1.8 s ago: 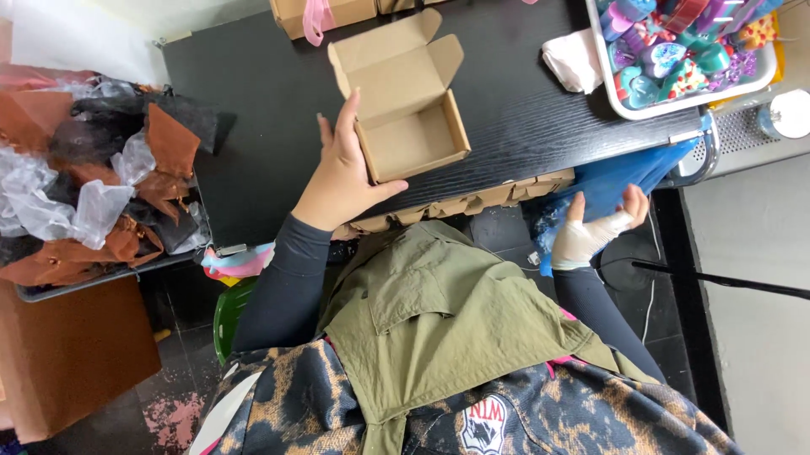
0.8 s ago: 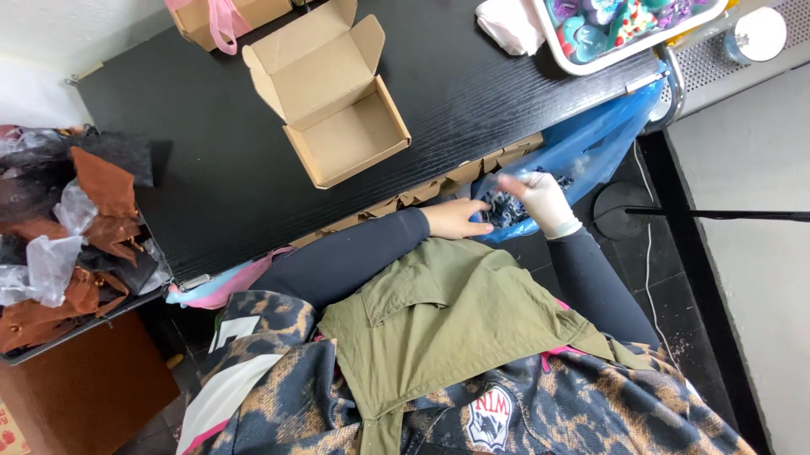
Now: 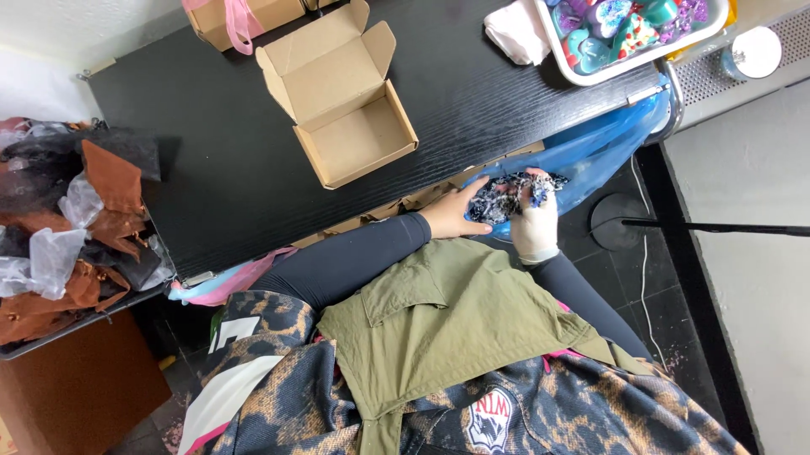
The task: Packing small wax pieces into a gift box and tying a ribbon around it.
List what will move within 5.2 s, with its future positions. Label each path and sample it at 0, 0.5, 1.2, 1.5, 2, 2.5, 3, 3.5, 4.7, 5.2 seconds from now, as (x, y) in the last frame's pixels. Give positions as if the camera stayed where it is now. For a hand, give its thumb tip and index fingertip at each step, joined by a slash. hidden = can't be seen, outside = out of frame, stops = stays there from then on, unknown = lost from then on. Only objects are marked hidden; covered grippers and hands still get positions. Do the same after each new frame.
bunch of blue, black and white shredded paper: (509, 197) (501, 201) (489, 199) (496, 196) (577, 181) (508, 198) (506, 192) (536, 196) (468, 203) (413, 147)
left hand: (489, 230)/(487, 176) (480, 223)/(489, 199) (481, 220)/(477, 178) (479, 211)/(475, 204) (471, 212)/(464, 206) (490, 225)/(499, 207) (482, 204)/(488, 204) (490, 208)/(491, 207) (470, 164)/(501, 170) (412, 140)/(447, 102)
right hand: (522, 188)/(525, 174) (498, 201)/(509, 201) (494, 201)/(491, 195) (508, 180)/(506, 179) (671, 151)/(644, 158) (551, 164)/(534, 179) (516, 209)/(513, 194) (585, 167)/(557, 172) (475, 178)/(471, 191) (388, 249)/(381, 180)

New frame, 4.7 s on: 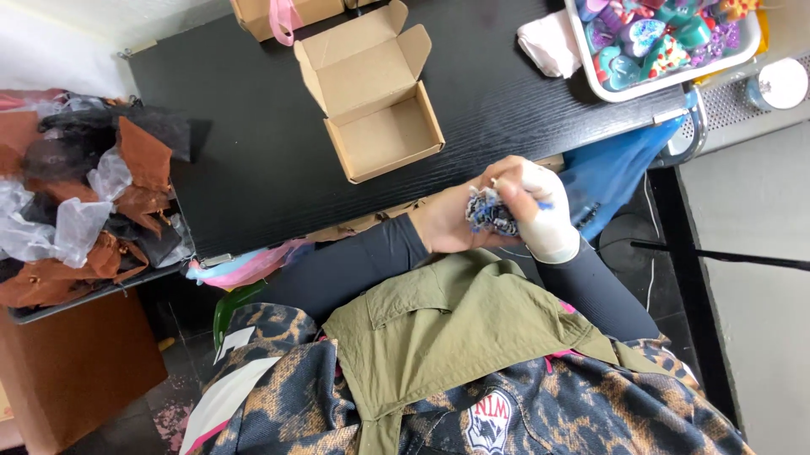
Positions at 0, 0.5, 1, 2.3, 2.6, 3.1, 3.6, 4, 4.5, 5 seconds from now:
open cardboard gift box: (375, 105) (375, 105) (375, 105) (371, 124) (374, 121) (381, 122) (372, 115) stops
bunch of blue, black and white shredded paper: (491, 211) (447, 152) (400, 149) (382, 151) (382, 149) (379, 154) (378, 142) stops
white wiping cloth: (549, 44) (549, 44) (549, 44) (549, 44) (549, 44) (549, 44) (549, 44) (520, 78) (690, 102) (676, 105)
left hand: (495, 173)/(526, 181) (446, 145)/(482, 110) (394, 147)/(396, 123) (370, 200)/(358, 170) (381, 187)/(351, 172) (380, 196)/(356, 171) (372, 190)/(354, 169) (373, 193)/(371, 180) stops
right hand: (504, 187)/(498, 199) (412, 251)/(413, 182) (439, 165)/(436, 117) (413, 195)/(405, 154) (404, 200)/(413, 164) (395, 194)/(393, 152) (506, 83)/(516, 48) (511, 93)/(501, 58) (655, 89)/(660, 72) (639, 85)/(659, 86)

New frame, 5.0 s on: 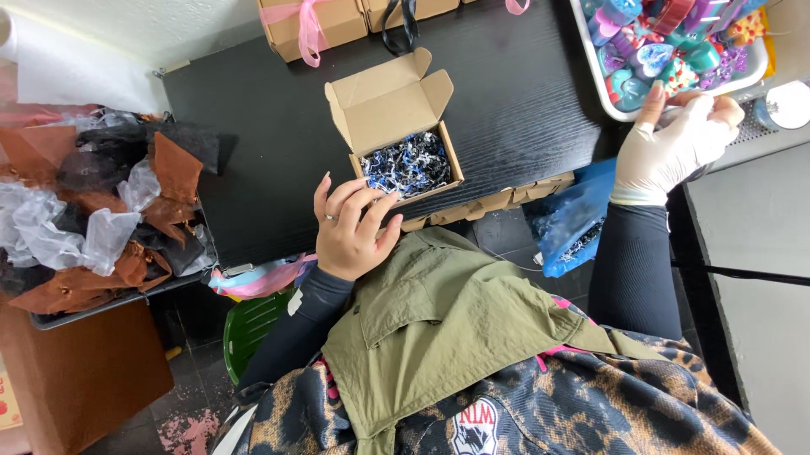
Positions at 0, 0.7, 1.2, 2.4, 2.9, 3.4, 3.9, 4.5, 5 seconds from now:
white wiping cloth: (690, 123) (636, 165) (479, 189) (449, 201) (436, 235) (404, 215) (462, 262) (749, 86) (753, 96)
multicolored tree-shaped wax piece: (677, 76) (596, 146) (437, 247) (427, 215) (388, 204) (435, 230) (437, 250) (321, 205) (312, 200)
teal heart-shaped wax piece: (702, 56) (702, 56) (702, 56) (702, 56) (702, 56) (702, 56) (702, 56) (702, 56) (711, 76)
left hand: (397, 212)/(395, 195) (397, 214)/(400, 195) (420, 264)/(431, 195) (424, 238)/(424, 185) (394, 229)/(389, 172) (446, 258)/(441, 201) (441, 275)/(446, 223) (342, 213)/(302, 181) (334, 208)/(289, 175)
right hand: (654, 104)/(674, 106) (617, 146)/(627, 151) (461, 228)/(480, 176) (435, 212)/(440, 185) (448, 226)/(426, 219) (459, 228)/(415, 192) (459, 243)/(440, 242) (713, 70)/(758, 45) (742, 67)/(736, 89)

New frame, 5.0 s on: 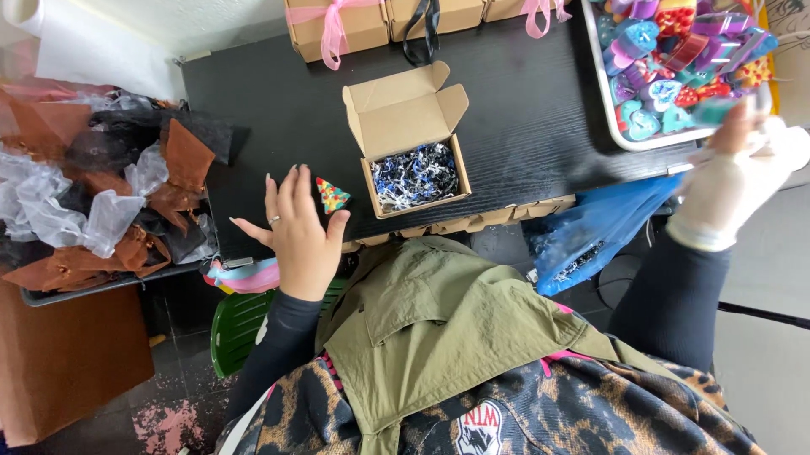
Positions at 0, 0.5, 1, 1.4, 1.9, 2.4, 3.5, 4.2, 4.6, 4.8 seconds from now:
white wiping cloth: (757, 133) (477, 205) (469, 190) (451, 224) (449, 229) (428, 211) (534, 192) (678, 142) stops
teal heart-shaped wax piece: (718, 111) (440, 224) (439, 235) (429, 242) (404, 195) (430, 232) (359, 213) (296, 197) stops
left hand: (347, 206)/(304, 170) (447, 249)/(452, 196) (429, 237)/(433, 184) (420, 240)/(415, 174) (418, 218)/(405, 171) (437, 249)/(432, 216) (381, 231)/(354, 187) (306, 200)/(290, 186) stops
right hand: (747, 105)/(740, 125) (456, 199)/(458, 210) (502, 173)/(488, 170) (443, 235)/(458, 206) (455, 211)/(456, 193) (466, 224)/(421, 187) (515, 207)/(520, 225) (648, 148)/(674, 127) (643, 150)/(665, 123) (641, 142)/(666, 131)

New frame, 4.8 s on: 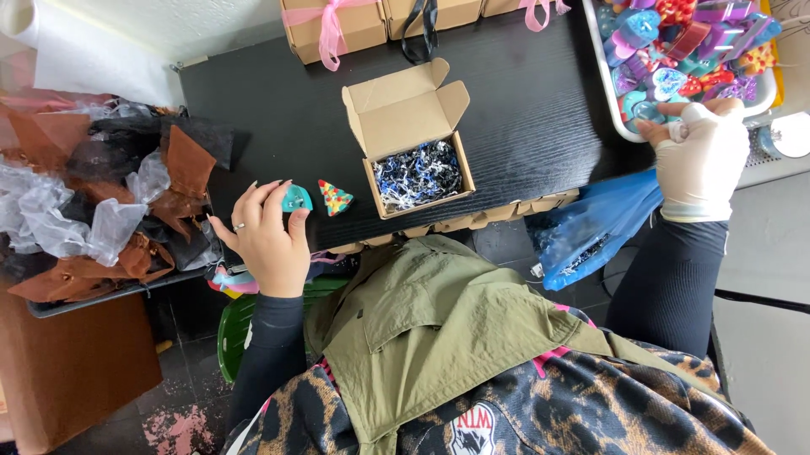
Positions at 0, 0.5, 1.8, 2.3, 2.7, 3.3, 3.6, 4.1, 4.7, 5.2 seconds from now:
white wiping cloth: (677, 130) (667, 135) (432, 229) (427, 240) (412, 221) (464, 259) (563, 177) (646, 135) stops
light blue heart-shaped wax piece: (648, 112) (643, 108) (425, 242) (387, 204) (427, 241) (438, 250) (399, 239) (363, 238) (323, 237) (325, 216)
left hand: (307, 203)/(289, 185) (311, 203)/(292, 185) (429, 261)/(404, 172) (405, 221)/(387, 173) (438, 265)/(436, 213) (448, 273)/(451, 227) (418, 266)/(403, 209) (382, 258)/(361, 210) (336, 243)/(313, 216) (333, 238)/(316, 195)
right hand: (640, 135)/(666, 124) (637, 125)/(662, 119) (439, 248)/(421, 215) (438, 210)/(414, 215) (465, 240)/(413, 202) (456, 256)/(423, 221) (576, 181)/(586, 173) (639, 168)/(640, 139) (573, 160)/(599, 147) (456, 200)/(449, 175)

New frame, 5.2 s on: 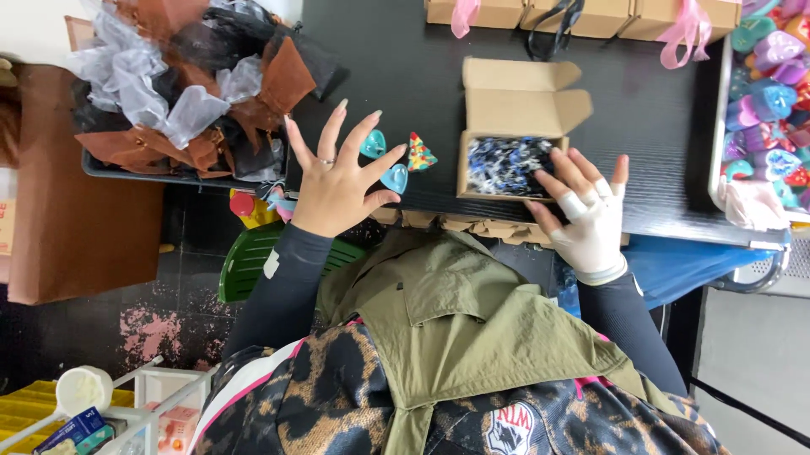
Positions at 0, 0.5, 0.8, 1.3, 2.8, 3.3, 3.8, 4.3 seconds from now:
multicolored tree-shaped wax piece: (420, 153) (420, 153) (420, 153) (420, 153) (420, 153) (420, 153) (449, 186) (477, 218)
black organza pouch: (316, 68) (316, 68) (304, 74) (263, 61) (462, 246) (388, 225) (392, 221) (419, 215)
left hand: (400, 200)/(400, 153) (329, 98)/(311, 64) (306, 82)/(295, 59) (231, 86)/(242, 57) (462, 280)/(485, 210) (409, 240)/(393, 234) (408, 233)/(395, 226) (416, 218)/(411, 199)
right hand: (529, 205)/(534, 178) (531, 200)/(541, 174) (533, 201)/(543, 173) (535, 203)/(547, 173) (479, 276)/(501, 257) (419, 189)/(413, 178) (437, 165)/(422, 136) (457, 255)/(486, 197)

